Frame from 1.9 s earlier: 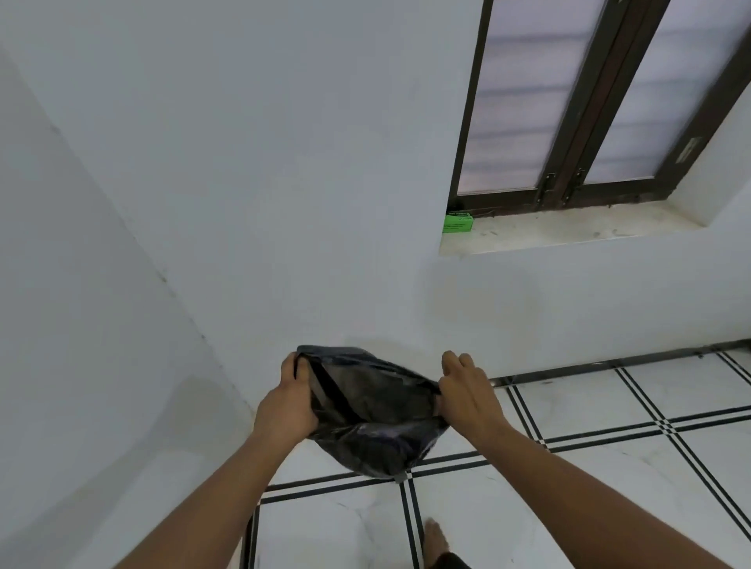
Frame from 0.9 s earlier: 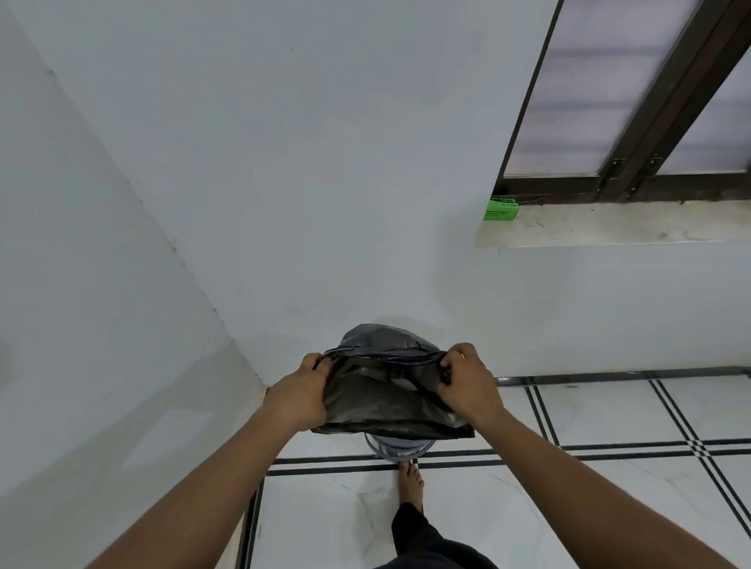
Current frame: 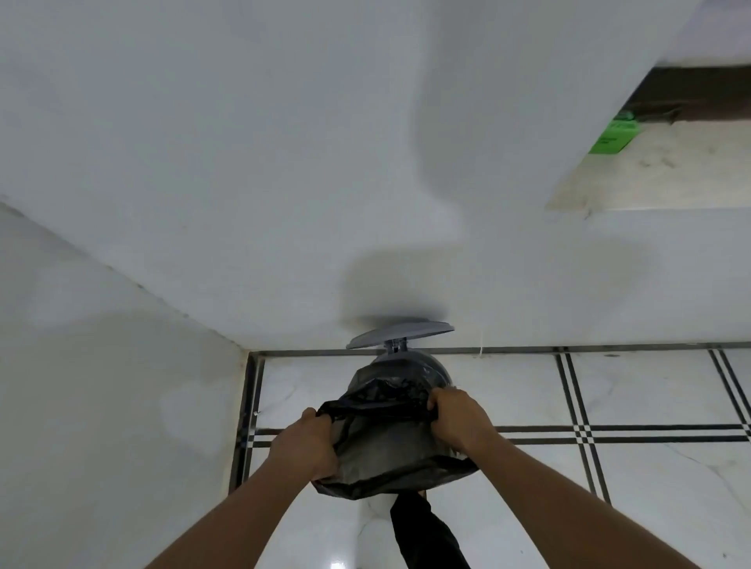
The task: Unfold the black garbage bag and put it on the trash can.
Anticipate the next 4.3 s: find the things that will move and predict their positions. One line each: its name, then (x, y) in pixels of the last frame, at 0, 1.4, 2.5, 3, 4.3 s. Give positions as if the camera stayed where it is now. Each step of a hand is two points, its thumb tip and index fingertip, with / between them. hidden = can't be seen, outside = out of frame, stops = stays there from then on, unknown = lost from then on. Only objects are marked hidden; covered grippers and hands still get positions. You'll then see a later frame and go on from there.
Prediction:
black garbage bag: (390, 434) (408, 399) (404, 375) (403, 379) (406, 386)
left hand: (327, 457)/(327, 437) (373, 411)/(380, 373) (352, 377)/(370, 363) (357, 393)/(368, 385) (367, 401)/(376, 396)
right hand: (438, 422)/(429, 406) (442, 396)/(437, 381) (442, 370)/(433, 367) (457, 385)/(444, 379) (449, 399)/(442, 405)

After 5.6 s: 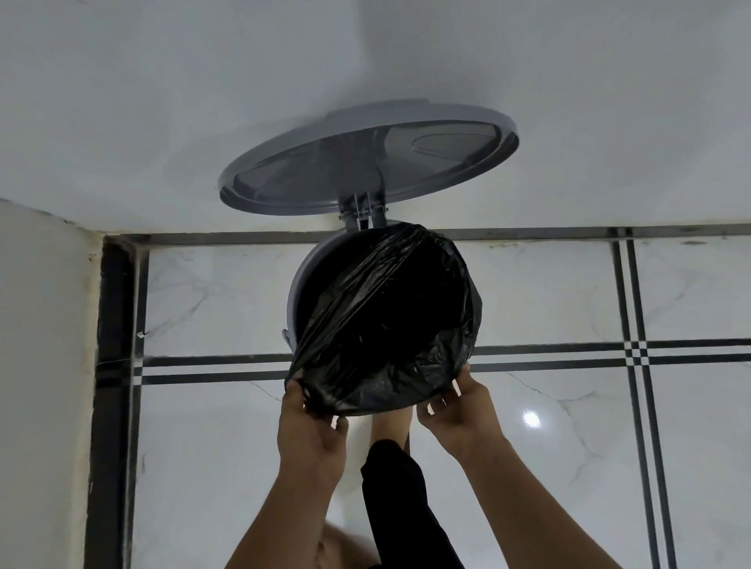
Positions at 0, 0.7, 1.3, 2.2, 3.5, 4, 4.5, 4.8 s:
left hand: (301, 378)/(315, 368) (280, 300)/(280, 304) (285, 288)/(297, 282) (322, 257)/(324, 236) (315, 245)/(320, 245) (320, 243)/(334, 240) (341, 225)/(342, 237) (340, 223)/(338, 239)
right hand: (451, 361)/(437, 357) (478, 309)/(470, 313) (485, 302)/(477, 302) (433, 258)/(429, 238) (437, 234)/(434, 234) (444, 236)/(432, 232) (417, 220)/(412, 224) (416, 223)/(421, 224)

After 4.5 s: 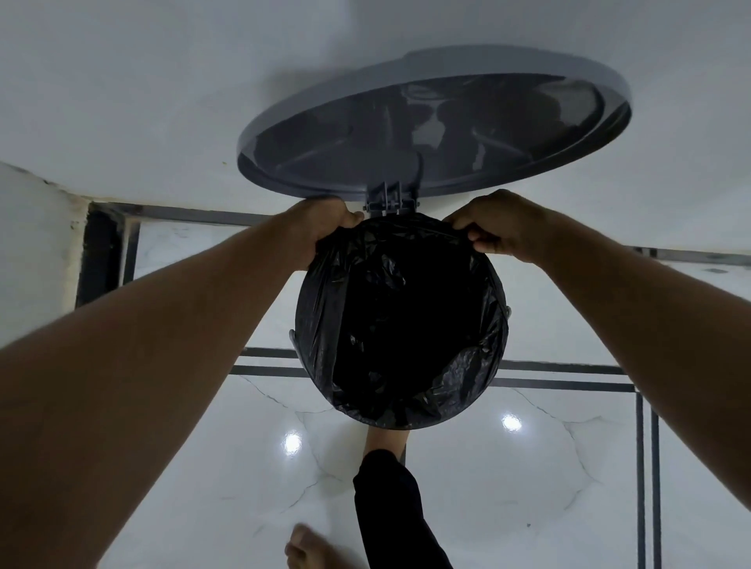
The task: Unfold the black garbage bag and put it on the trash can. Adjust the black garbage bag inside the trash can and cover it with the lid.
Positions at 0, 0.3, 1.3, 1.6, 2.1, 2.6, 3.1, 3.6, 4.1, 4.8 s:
black garbage bag: (401, 321) (402, 322) (404, 324) (404, 322) (403, 322) (404, 319) (413, 315) (406, 316) (409, 315) (416, 313)
left hand: (364, 220)/(363, 233) (363, 217)/(357, 234) (302, 326)/(298, 327) (289, 331)/(298, 327) (304, 345)/(306, 347) (297, 344)/(317, 345) (309, 349)/(320, 346) stops
right hand: (451, 223)/(444, 226) (448, 226)/(454, 227) (502, 330)/(497, 335) (506, 332)/(489, 333) (504, 350)/(488, 344) (390, 329)/(388, 304) (375, 332)/(384, 322) (388, 360)/(396, 344) (387, 337)/(394, 333) (373, 325)/(383, 317)

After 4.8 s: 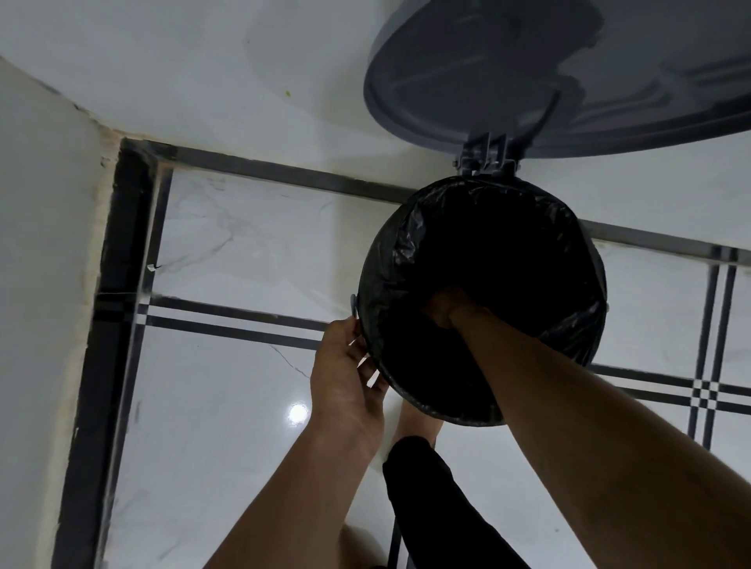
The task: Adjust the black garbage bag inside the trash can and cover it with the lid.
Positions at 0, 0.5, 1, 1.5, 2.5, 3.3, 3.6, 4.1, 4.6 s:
left hand: (364, 321)/(374, 319) (354, 327)/(368, 325) (358, 328)/(369, 325) (355, 326)/(370, 326) (356, 322)/(366, 329) (359, 326)/(365, 331) (362, 328)/(372, 332) (365, 319)/(378, 330) (355, 317)/(379, 329)
right hand: (422, 304)/(430, 297) (427, 346)/(437, 328) (462, 354)/(466, 319) (454, 332)/(458, 329) (430, 291)/(432, 294) (435, 310)/(436, 310) (600, 321)/(603, 303) (600, 339)/(587, 332) (633, 302)/(615, 308)

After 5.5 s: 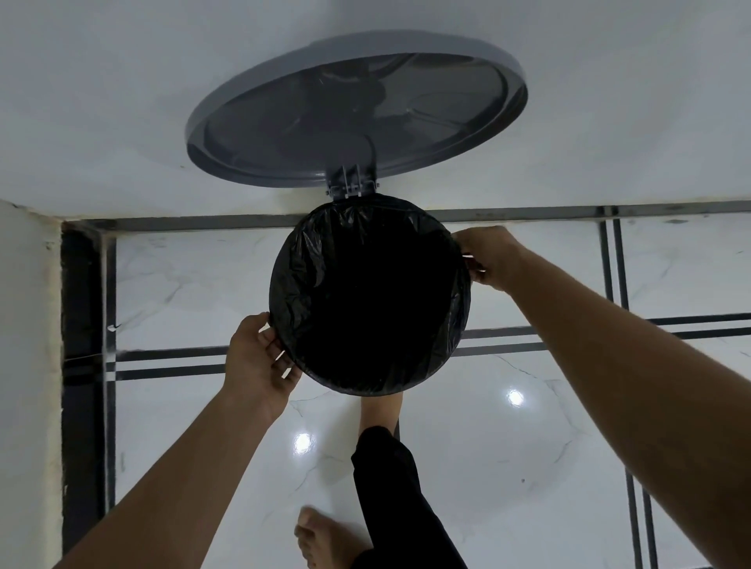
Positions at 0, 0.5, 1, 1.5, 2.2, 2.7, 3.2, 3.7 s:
black garbage bag: (370, 294) (371, 294) (369, 295) (365, 295) (370, 294) (368, 294) (370, 312) (370, 312)
gray trash can lid: (357, 110) (357, 110) (357, 110) (357, 110) (357, 110) (357, 110) (381, 111) (372, 189)
left hand: (276, 316)/(295, 318) (276, 319)/(287, 330) (281, 323)/(289, 329) (270, 325)/(276, 332) (301, 203)/(310, 229) (273, 244)/(284, 263) (351, 124)/(305, 1) (314, 215)/(330, 168)
right hand: (453, 252)/(447, 250) (463, 222)/(447, 237) (484, 293)/(464, 300) (471, 266)/(460, 254) (377, 199)/(390, 192) (399, 217)/(405, 200) (435, 68)/(432, 14) (432, 216)/(436, 179)

